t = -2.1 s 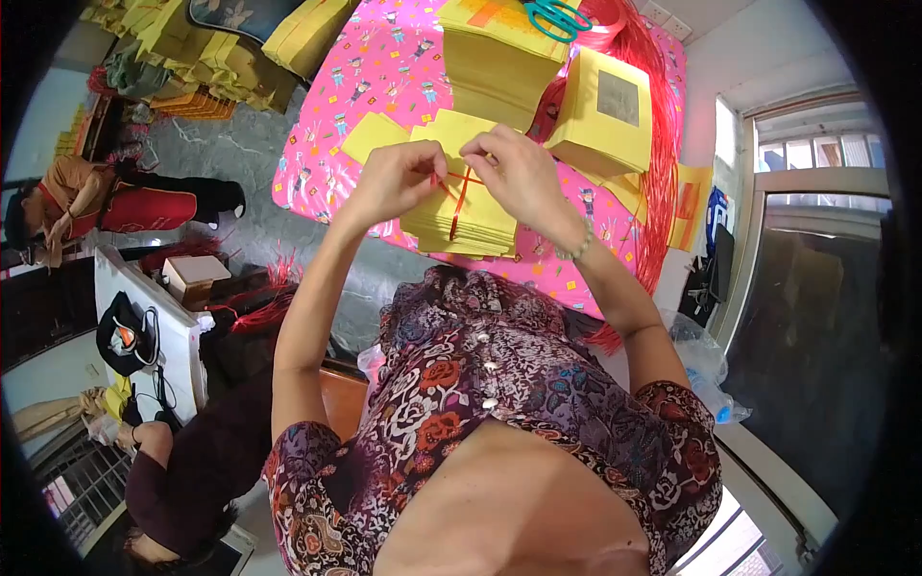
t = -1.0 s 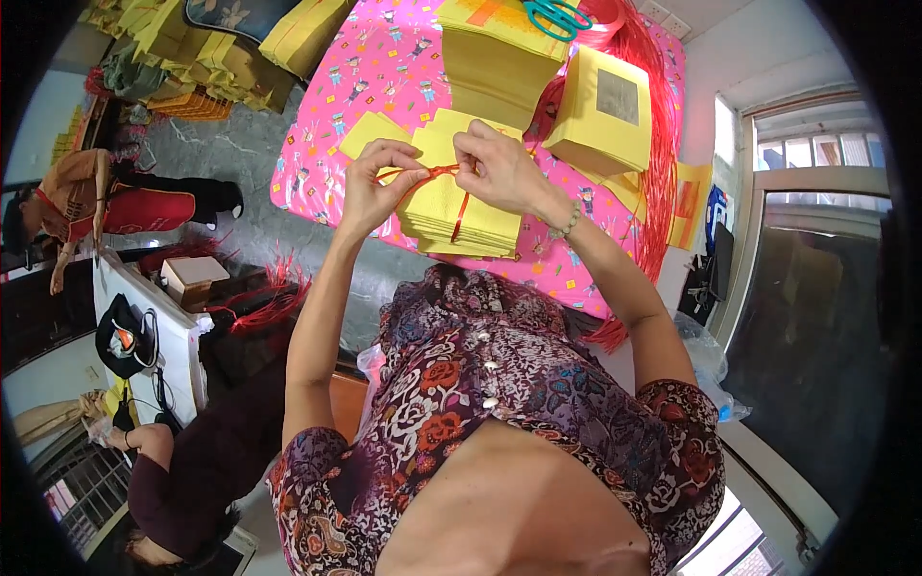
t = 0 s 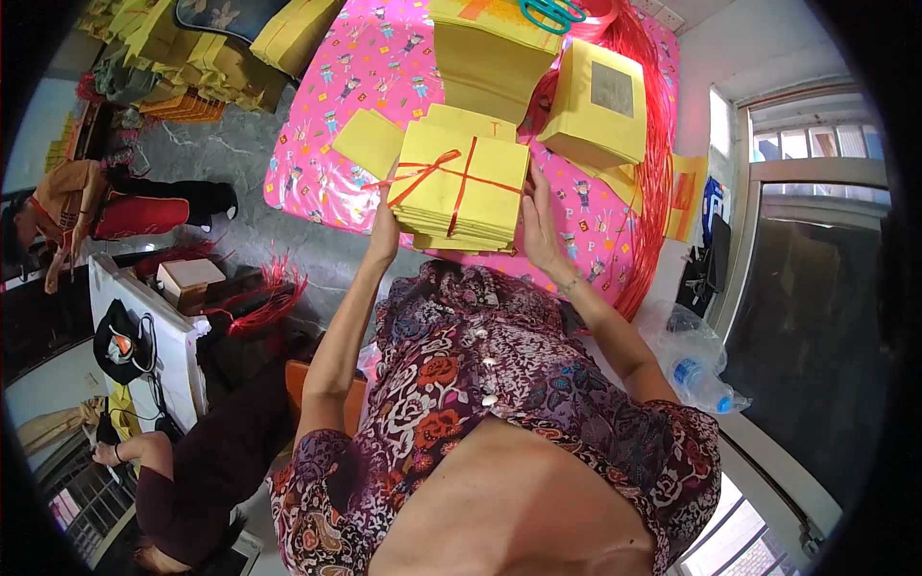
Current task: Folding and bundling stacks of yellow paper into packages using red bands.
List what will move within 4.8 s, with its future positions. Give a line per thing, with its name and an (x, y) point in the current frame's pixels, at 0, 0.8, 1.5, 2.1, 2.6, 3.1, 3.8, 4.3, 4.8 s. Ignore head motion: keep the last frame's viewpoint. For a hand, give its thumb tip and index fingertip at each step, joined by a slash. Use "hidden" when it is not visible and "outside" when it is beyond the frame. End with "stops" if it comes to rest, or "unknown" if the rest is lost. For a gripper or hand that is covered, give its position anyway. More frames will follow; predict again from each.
yellow paper bundle tied with red band: (460, 183) (453, 168) (451, 172) (453, 171) (452, 169) (455, 153) (456, 170) stops
left hand: (380, 182)/(401, 166) (411, 157)/(393, 145) (412, 152)/(390, 137) (421, 149)/(395, 129) (357, 142)/(372, 138) (359, 151)/(395, 133) (355, 158)/(384, 144) (409, 158)/(387, 129) (406, 150)/(388, 133)
right hand: (526, 194)/(530, 160) (520, 139)/(498, 141) (503, 157)/(511, 133) (499, 157)/(512, 133) (528, 146)/(499, 140) (535, 152)/(509, 136) (532, 149)/(502, 142) (513, 165)/(516, 149) (516, 157)/(507, 135)

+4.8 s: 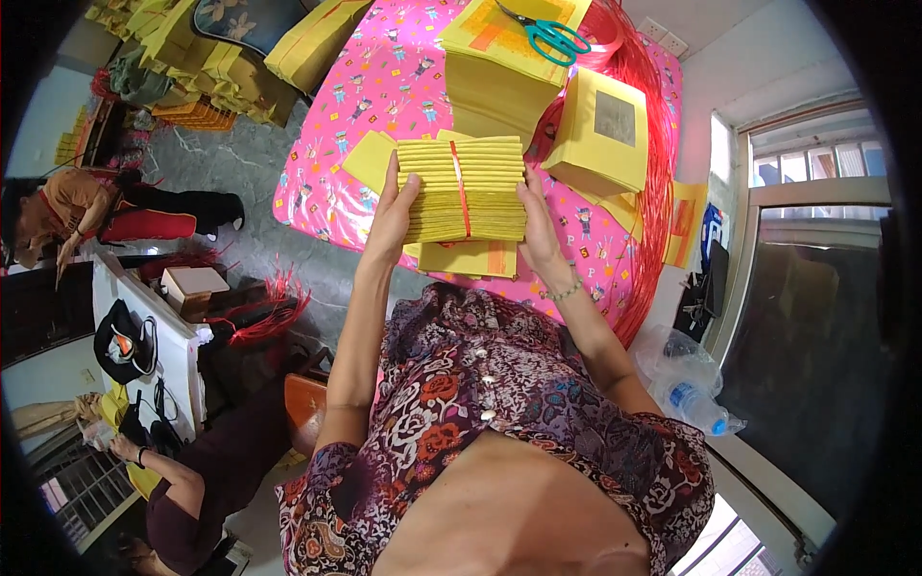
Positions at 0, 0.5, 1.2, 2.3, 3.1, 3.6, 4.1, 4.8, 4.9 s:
yellow paper bundle tied with red band: (461, 189) (458, 195) (462, 195) (462, 195) (462, 192) (461, 195) (463, 192) (381, 157) (370, 153)
left hand: (415, 174)/(397, 156) (416, 167)/(405, 170) (407, 148)/(395, 148) (413, 150)/(407, 149) (412, 174)/(399, 156) (421, 183)/(404, 159) (414, 185)/(406, 164) (326, 168)/(374, 152) (320, 165)/(364, 147)
right hand: (521, 184)/(513, 162) (511, 181)/(518, 162) (515, 153)/(517, 145) (512, 146)/(497, 146) (523, 174)/(509, 164) (520, 183)/(517, 159) (531, 198)/(514, 182) (437, 149)/(436, 114) (425, 139)/(419, 109)

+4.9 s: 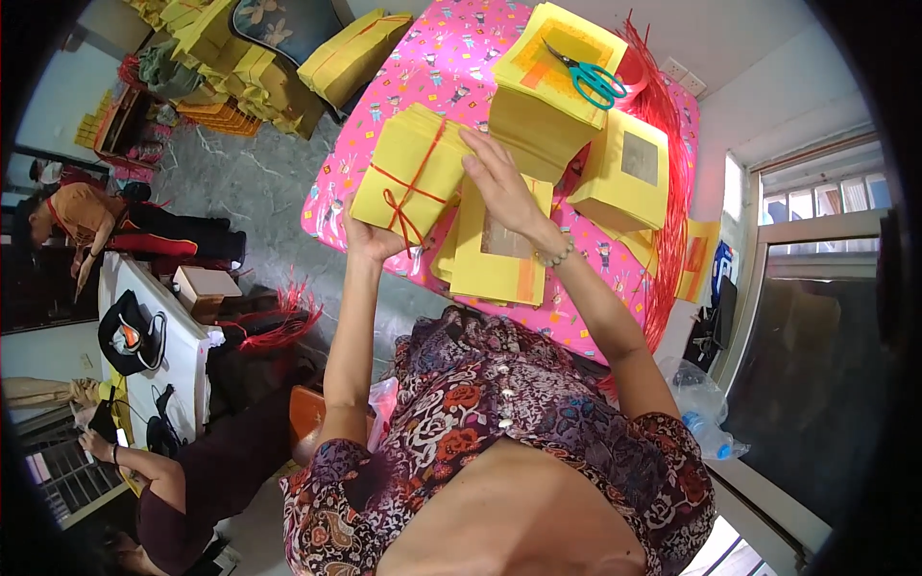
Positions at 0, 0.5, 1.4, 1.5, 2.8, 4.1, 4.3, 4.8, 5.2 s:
yellow paper bundle tied with red band: (412, 176) (365, 110) (381, 104) stops
left hand: (358, 182)/(401, 169) (326, 124)/(359, 121) (408, 221)/(407, 211) (417, 232)/(415, 221) (476, 300)/(479, 266) (480, 304)/(474, 257) (476, 303)/(467, 255) (475, 310)/(450, 260) (475, 302)/(480, 270)
right hand: (466, 167)/(461, 137) (568, 265)/(563, 254) (554, 292)/(561, 278) (551, 292)/(561, 277) (536, 305)/(542, 282) (537, 212)/(535, 195) (538, 285)/(544, 267) (524, 313)/(542, 281) (531, 307)/(546, 276)

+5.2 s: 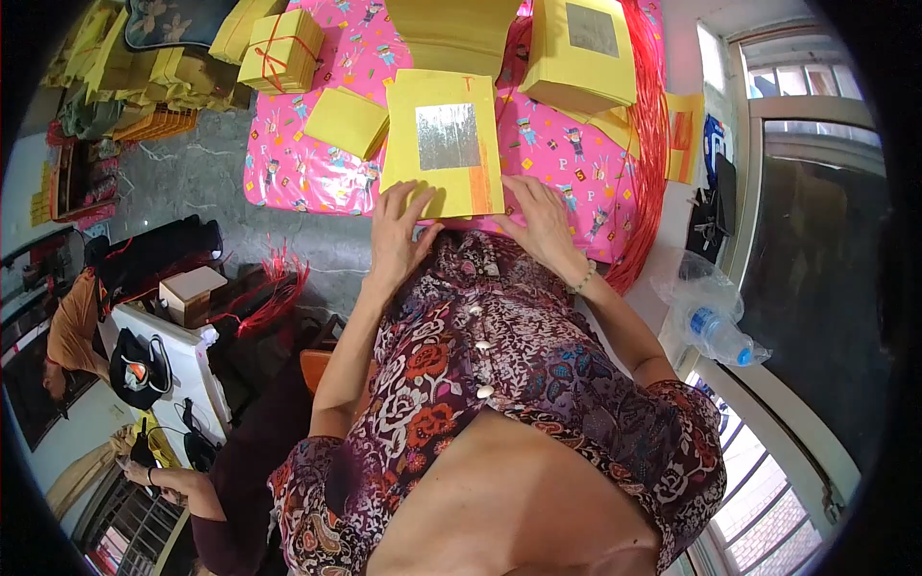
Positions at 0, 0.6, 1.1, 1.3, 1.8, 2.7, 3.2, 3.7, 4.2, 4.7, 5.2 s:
yellow paper sheets with silver foil: (445, 143) (445, 142) (444, 140) (444, 140) (443, 129) (440, 109) stops
left hand: (436, 224)/(430, 188) (447, 214)/(444, 203) (448, 206)/(439, 203) (448, 206)/(440, 204) (445, 194)/(441, 173) (468, 171)/(458, 123) (466, 168)/(458, 122) (467, 172)/(453, 128) (468, 176)/(456, 132) (465, 178)/(455, 135) (437, 183)/(425, 135)
right hand: (500, 216)/(509, 178) (494, 210)/(499, 199) (494, 201)/(497, 199) unknown

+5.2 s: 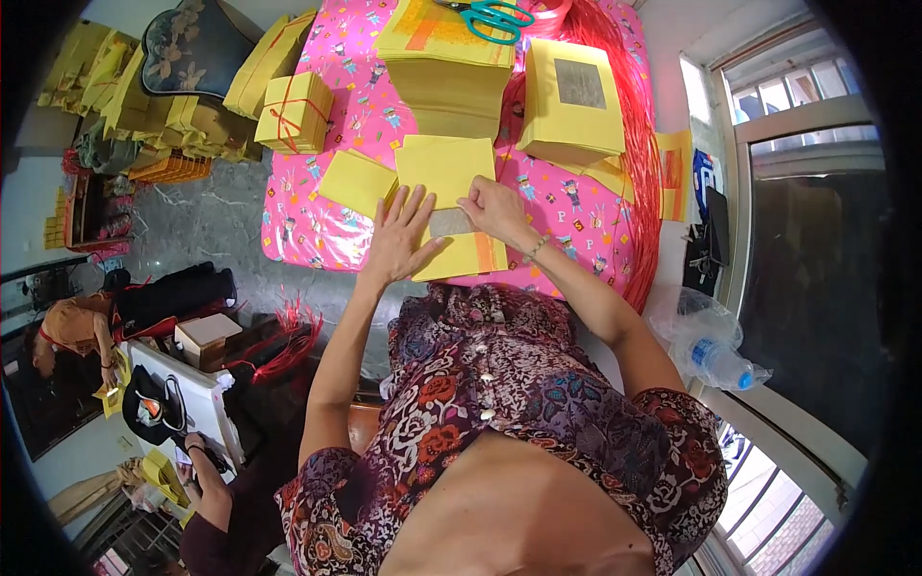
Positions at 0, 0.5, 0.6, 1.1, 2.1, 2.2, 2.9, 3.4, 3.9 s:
yellow paper sheets with silver foil: (447, 173) (443, 171) (444, 171) (444, 171) (559, 210) (562, 220) (569, 226) stops
yellow paper sheets with silver foil: (457, 239) (457, 239) (457, 239) (457, 239) (457, 239) (457, 239) (462, 219) (457, 214) (453, 202)
right hand: (463, 203)/(476, 199) (450, 206)/(468, 196) (450, 206)/(468, 195) (452, 210)/(460, 187) (580, 225)/(590, 213) (580, 233)/(590, 223) (492, 267)/(494, 252) (489, 259)/(492, 255) (490, 227)/(495, 224)

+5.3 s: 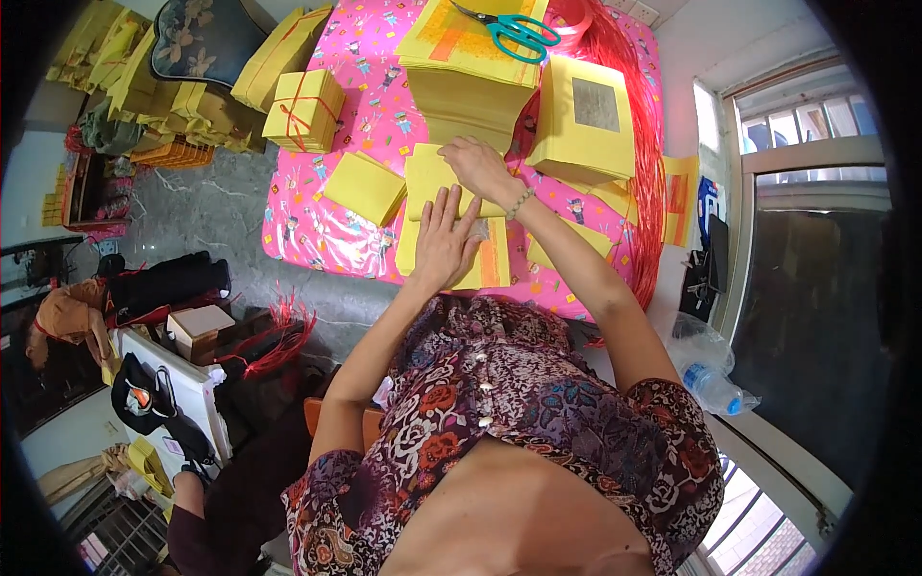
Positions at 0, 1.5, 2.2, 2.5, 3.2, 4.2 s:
yellow paper sheets with silver foil: (454, 183) (454, 185) (457, 184) (457, 184) (455, 183) (508, 196)
left hand: (479, 237)/(478, 197) (481, 259)/(465, 208) (481, 262)/(466, 208) (469, 260)/(457, 209) (449, 252)/(444, 211) (471, 216)/(454, 186)
right hand: (453, 163)/(445, 155) (452, 161)/(444, 155) (475, 214)/(479, 209) (477, 216)/(481, 211) (469, 219)/(476, 207) (536, 209)/(543, 196)

